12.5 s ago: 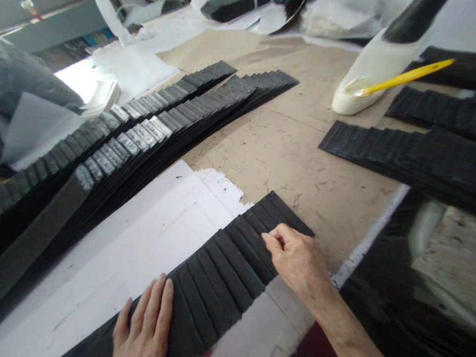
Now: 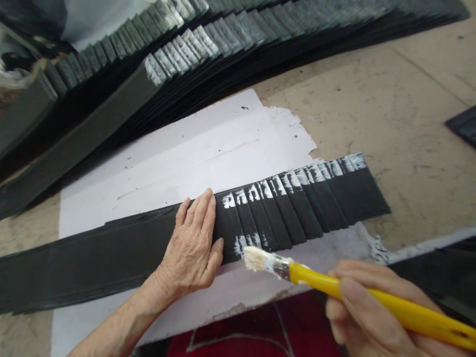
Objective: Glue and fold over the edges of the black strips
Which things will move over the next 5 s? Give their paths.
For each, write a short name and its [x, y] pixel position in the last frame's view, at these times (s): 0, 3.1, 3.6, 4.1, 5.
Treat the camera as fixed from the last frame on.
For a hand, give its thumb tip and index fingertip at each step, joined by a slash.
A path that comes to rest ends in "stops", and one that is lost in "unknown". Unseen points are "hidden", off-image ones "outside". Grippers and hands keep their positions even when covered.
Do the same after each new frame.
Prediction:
yellow-handled glue brush: [357, 296] outside [464, 218] [328, 212] [418, 201]
right hand: [343, 281]/[347, 281] outside unknown

